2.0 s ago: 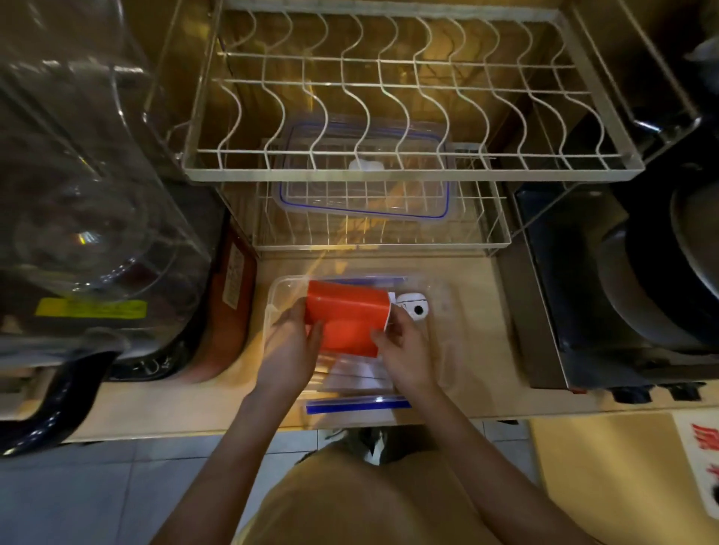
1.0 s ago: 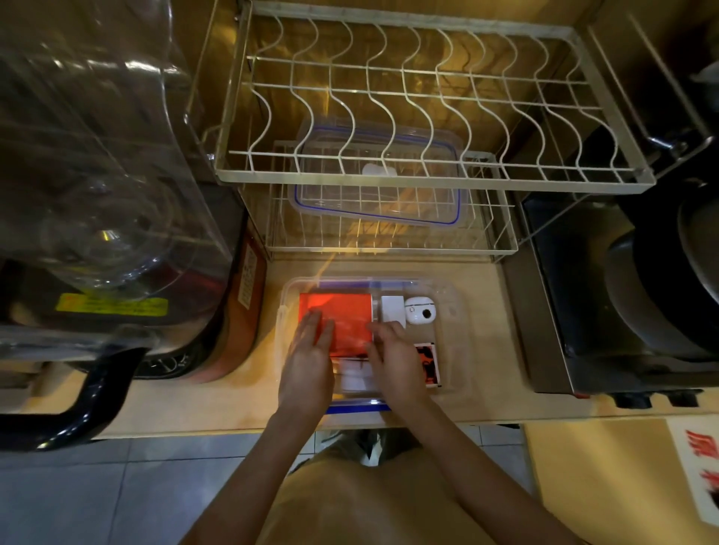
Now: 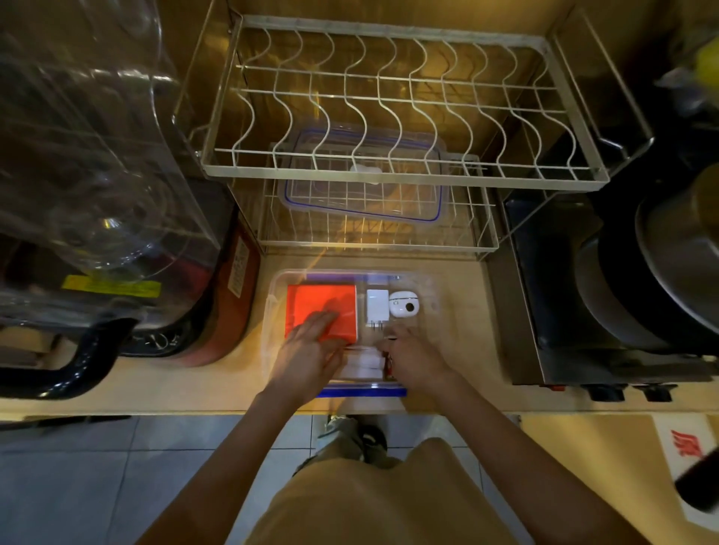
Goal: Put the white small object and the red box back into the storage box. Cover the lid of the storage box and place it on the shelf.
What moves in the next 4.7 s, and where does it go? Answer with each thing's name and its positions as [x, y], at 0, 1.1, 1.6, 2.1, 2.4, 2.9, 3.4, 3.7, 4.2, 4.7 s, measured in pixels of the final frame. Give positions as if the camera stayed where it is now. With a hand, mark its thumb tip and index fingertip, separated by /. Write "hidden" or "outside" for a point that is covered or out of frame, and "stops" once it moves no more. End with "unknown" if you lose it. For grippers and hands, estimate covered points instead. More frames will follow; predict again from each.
clear lid with blue rim: [364, 174] [366, 175] [366, 179] [365, 209] [392, 270] [384, 317] [363, 320] [354, 320] [355, 323] [356, 326]
left hand: [342, 353]/[346, 351] [323, 214]/[315, 203] [307, 218]/[314, 204] [307, 263]/[319, 231] [329, 300]/[338, 287] [281, 246]/[299, 247] [279, 300]/[268, 293] [277, 294]/[267, 284] [282, 300]/[272, 301] [285, 297]/[270, 295]
right hand: [396, 360]/[376, 343] [431, 228]/[429, 205] [424, 235]/[413, 202] [448, 257]/[454, 214] [455, 287]/[465, 256] [492, 279]/[477, 271] [451, 293]/[450, 271] [428, 291]/[425, 275] [427, 296]/[436, 268] [424, 301]/[434, 274]

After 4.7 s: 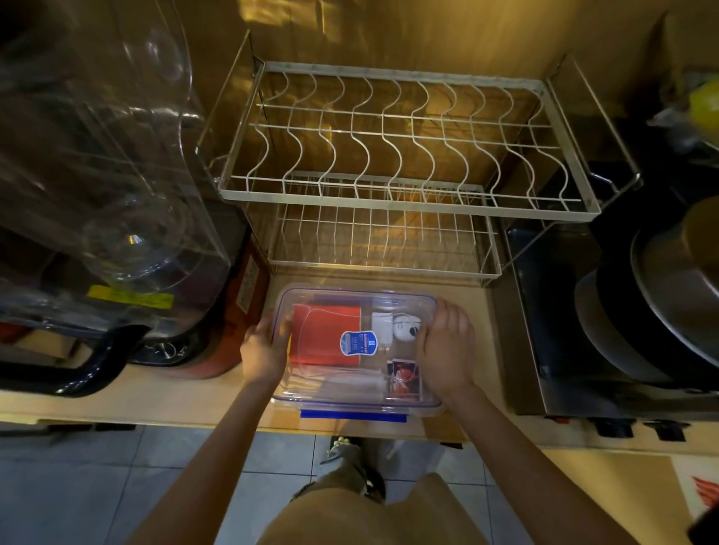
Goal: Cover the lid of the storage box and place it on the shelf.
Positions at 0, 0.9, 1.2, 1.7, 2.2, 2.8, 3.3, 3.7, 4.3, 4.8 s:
red box: [325, 335] [325, 335] [325, 335] [325, 335] [325, 335] [325, 335] [325, 335] [325, 335] [330, 328] [348, 183]
clear lid with blue rim: [357, 346] [359, 346] [359, 347] [358, 345] [358, 342] [358, 345] [358, 347] [360, 345] [371, 326] [435, 168]
clear storage box with blue latches: [356, 355] [356, 355] [356, 355] [356, 355] [356, 355] [356, 355] [356, 355] [359, 353] [370, 362] [425, 257]
left hand: [289, 314]/[276, 312] [288, 318]/[277, 318] [288, 317]/[279, 319] [289, 313]/[276, 315] [286, 314]/[269, 309] [285, 316]/[270, 312] [285, 316]/[274, 312] [291, 325]/[278, 315] [297, 292]/[275, 302] [296, 113]/[272, 163]
right hand: [424, 324]/[435, 298] [328, 298]/[362, 286] [334, 296]/[362, 285] [349, 341]/[365, 301] [375, 434]/[367, 363] [365, 415]/[365, 364] [389, 368]/[375, 355] [415, 334]/[429, 344] [448, 325]/[451, 331] [596, 165]/[558, 195]

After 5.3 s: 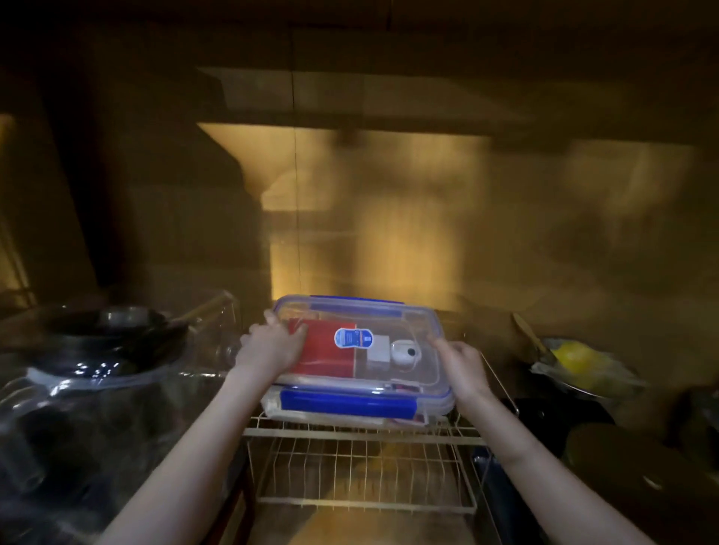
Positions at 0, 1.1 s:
clear lid with blue rim: [355, 343] [342, 328]
clear storage box with blue latches: [355, 376] [341, 358]
left hand: [302, 322]/[264, 308] [308, 311]/[285, 311]
right hand: [426, 337]/[425, 347] [398, 325]/[396, 338]

